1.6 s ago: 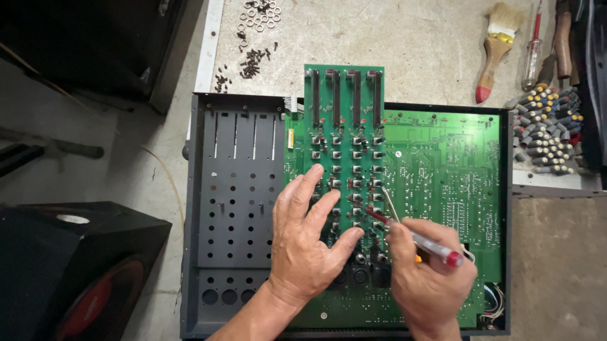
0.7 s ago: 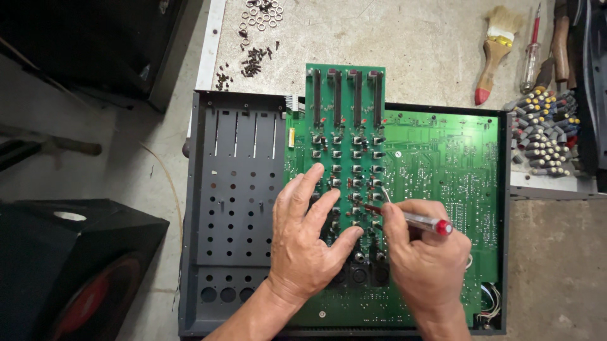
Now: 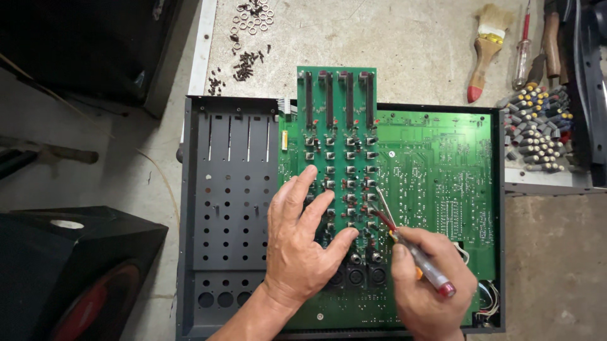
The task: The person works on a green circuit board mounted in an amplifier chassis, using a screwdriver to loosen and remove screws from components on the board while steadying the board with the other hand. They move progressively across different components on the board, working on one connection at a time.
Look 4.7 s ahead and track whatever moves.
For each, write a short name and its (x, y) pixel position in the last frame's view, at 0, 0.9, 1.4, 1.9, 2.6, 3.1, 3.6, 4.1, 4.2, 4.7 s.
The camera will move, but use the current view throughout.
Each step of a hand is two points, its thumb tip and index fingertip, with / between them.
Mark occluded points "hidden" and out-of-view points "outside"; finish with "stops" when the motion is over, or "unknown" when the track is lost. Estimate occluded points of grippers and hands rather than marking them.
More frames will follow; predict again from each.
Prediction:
clear-handled screwdriver with red cap and shaft: (410, 249) (387, 250) (387, 265) (394, 244) (394, 237) (437, 225) (421, 210) (421, 193) (423, 199) (424, 206)
right hand: (401, 245)/(406, 231) (376, 244)/(386, 230) (375, 262)/(384, 247) (378, 240)/(391, 225) (381, 231)/(393, 220) (426, 212)/(428, 213) (410, 196)/(413, 201) (407, 178)/(413, 188) (411, 184)/(414, 191) (413, 192)/(415, 199)

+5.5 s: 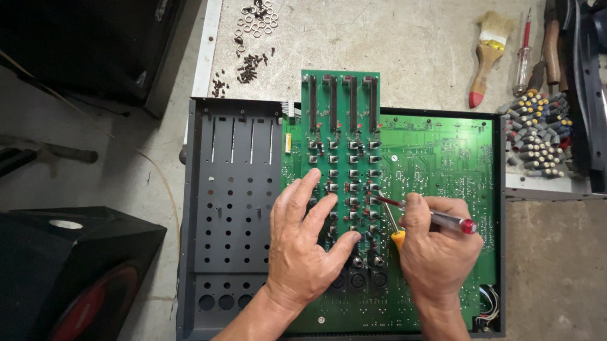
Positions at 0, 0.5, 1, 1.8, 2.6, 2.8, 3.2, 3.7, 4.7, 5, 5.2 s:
clear-handled screwdriver with red cap and shaft: (427, 213) (418, 197) (434, 214) (428, 218) (438, 224) (419, 246) (401, 250) (397, 250) (406, 241) (433, 242) (424, 240)
right hand: (413, 196)/(418, 204) (406, 183)/(412, 194) (425, 197)/(425, 205) (419, 203)/(422, 208) (429, 209)/(431, 211) (408, 236)/(414, 228) (389, 244)/(398, 233) (383, 242)/(393, 231) (395, 234)/(403, 225) (421, 238)/(429, 226) (411, 236)/(419, 225)

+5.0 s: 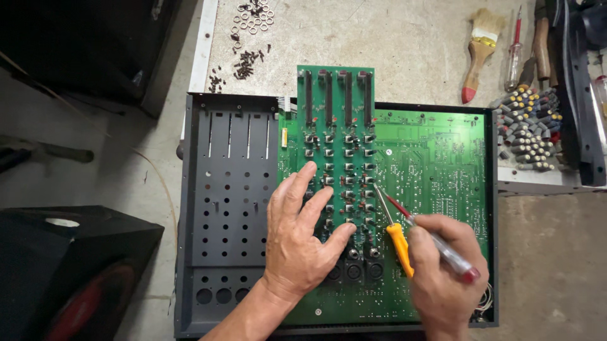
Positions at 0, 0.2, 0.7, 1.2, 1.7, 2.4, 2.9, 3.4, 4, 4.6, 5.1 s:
clear-handled screwdriver with red cap and shaft: (428, 235) (419, 234) (425, 215) (429, 214) (419, 209) (422, 205) (422, 212) (422, 203) (423, 214) (439, 239) (400, 257)
right hand: (416, 231)/(424, 219) (407, 230)/(415, 219) (416, 211)/(419, 208) (425, 208)/(427, 206) (411, 204)/(413, 202) (415, 200)/(418, 198) (415, 205)/(417, 203) (415, 198)/(416, 196) (417, 208)/(418, 206) (428, 236)/(435, 226) (387, 255)/(399, 242)

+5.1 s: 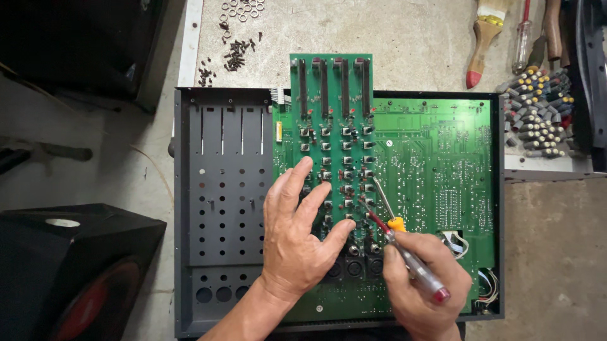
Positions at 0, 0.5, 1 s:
clear-handled screwdriver with red cap and shaft: (403, 250) (400, 249) (407, 232)
right hand: (390, 248)/(402, 235) (386, 245)/(400, 236) (391, 222)/(401, 218)

